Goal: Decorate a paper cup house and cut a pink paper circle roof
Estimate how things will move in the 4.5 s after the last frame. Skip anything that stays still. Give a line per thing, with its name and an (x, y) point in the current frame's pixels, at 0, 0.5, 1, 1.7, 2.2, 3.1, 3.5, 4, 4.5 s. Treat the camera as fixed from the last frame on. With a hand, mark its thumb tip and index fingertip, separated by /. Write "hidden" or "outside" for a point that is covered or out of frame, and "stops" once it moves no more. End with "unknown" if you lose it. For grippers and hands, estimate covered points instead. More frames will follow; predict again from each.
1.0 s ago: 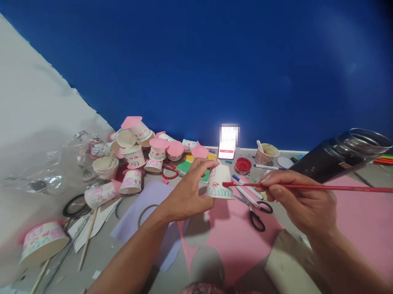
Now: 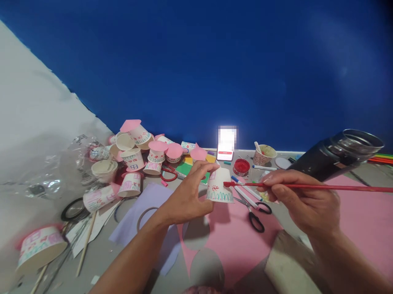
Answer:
long red paintbrush: (308, 187) (311, 187) (311, 197) (309, 195) (312, 197) (315, 199) (317, 199) (322, 200) (324, 202)
right hand: (269, 184)/(263, 185) (274, 185)/(270, 186) (269, 194)/(265, 195) (269, 194)/(266, 195) (271, 194)/(268, 195) (274, 196)/(270, 198) (272, 195)/(269, 197) (275, 195)/(273, 197) (277, 197)/(274, 199)

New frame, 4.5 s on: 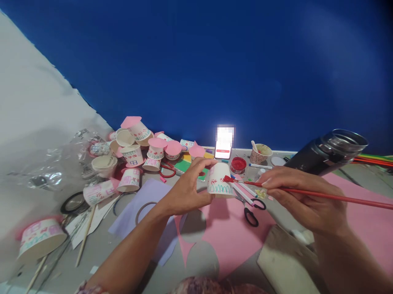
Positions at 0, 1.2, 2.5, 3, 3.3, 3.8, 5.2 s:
white paper cup with teal grass and red flowers: (220, 180) (224, 179) (226, 181) (227, 181) (227, 181) (225, 179) (215, 188)
long red paintbrush: (308, 193) (319, 178) (324, 180) (326, 180) (325, 180) (340, 163) (266, 151)
left hand: (213, 195)/(220, 165) (215, 195)/(222, 161) (217, 197)/(225, 163) (218, 198)/(225, 165) (219, 199)/(226, 166) (216, 196)/(221, 163) (213, 201)/(208, 178)
right hand: (268, 190)/(265, 191) (274, 177)/(271, 178) (277, 178)/(275, 180) (276, 178)/(273, 180) (275, 177)/(272, 180) (284, 160)/(280, 163) (250, 155)/(249, 158)

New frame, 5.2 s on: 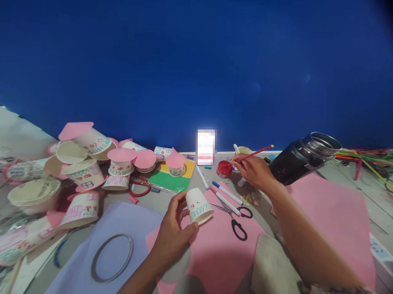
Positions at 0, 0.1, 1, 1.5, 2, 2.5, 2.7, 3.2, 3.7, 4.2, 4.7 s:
white paper cup with teal grass and red flowers: (198, 206) (198, 205) (188, 205) (191, 209) (192, 210) (193, 211) stops
long red paintbrush: (250, 156) (254, 152) (262, 172) (263, 174) (263, 174) (265, 174) (266, 174) (265, 175) (265, 178) (267, 181) (270, 180)
left hand: (197, 223)/(190, 194) (197, 223)/(190, 193) (185, 230)/(178, 189) (189, 235)/(182, 192) (189, 237)/(183, 193) (190, 238)/(184, 194) stops
right hand: (234, 161)/(233, 165) (236, 159)/(235, 164) (230, 180)/(227, 181) (228, 186)/(224, 190) (227, 185)/(224, 189) (227, 187)/(224, 191) (231, 184)/(228, 187) (230, 188)/(227, 191) (228, 193)/(225, 195) (229, 194)/(227, 197) (233, 194)/(231, 197)

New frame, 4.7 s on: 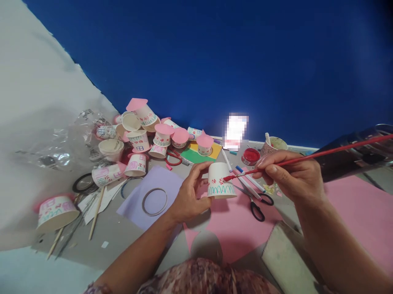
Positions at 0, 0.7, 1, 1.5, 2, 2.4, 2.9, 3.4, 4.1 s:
long red paintbrush: (306, 158) (313, 154) (319, 153) stops
left hand: (216, 199)/(215, 165) (217, 198)/(211, 161) (220, 198)/(211, 163) (224, 201)/(214, 164) stops

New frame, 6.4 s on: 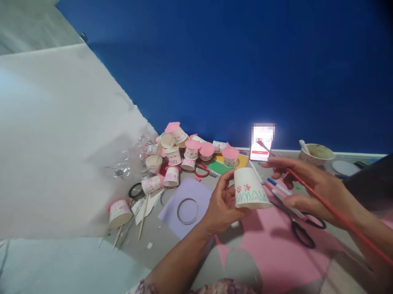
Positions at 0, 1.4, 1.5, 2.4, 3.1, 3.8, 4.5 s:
white paper cup with teal grass and red flowers: (250, 189) (261, 156) (260, 156) (262, 162) stops
long red paintbrush: (313, 194) outside outside outside outside outside outside
left hand: (255, 216)/(236, 172) (262, 172)/(259, 142) (262, 171)/(258, 142) (261, 179)/(264, 148) (262, 180)/(264, 148) (263, 181)/(267, 150) (263, 182)/(267, 150)
right hand: (272, 194)/(266, 163) (360, 136)/(336, 145) (353, 139)/(331, 147) (315, 159)/(307, 161) (319, 160)/(307, 163) (318, 163)/(307, 166) (326, 161)/(315, 165)

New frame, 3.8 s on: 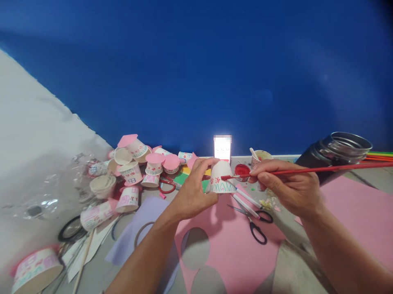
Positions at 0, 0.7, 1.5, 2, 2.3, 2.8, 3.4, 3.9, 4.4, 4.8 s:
long red paintbrush: (306, 171) (312, 167) (318, 168) (320, 170) stops
right hand: (258, 173)/(251, 177) (263, 171)/(256, 175) (263, 171)/(258, 176) (260, 174)/(255, 178) (262, 174)/(257, 178) (264, 173)/(259, 178) (268, 172)/(261, 175) (268, 172)/(262, 177) (271, 171)/(265, 176) (263, 174)/(259, 179)

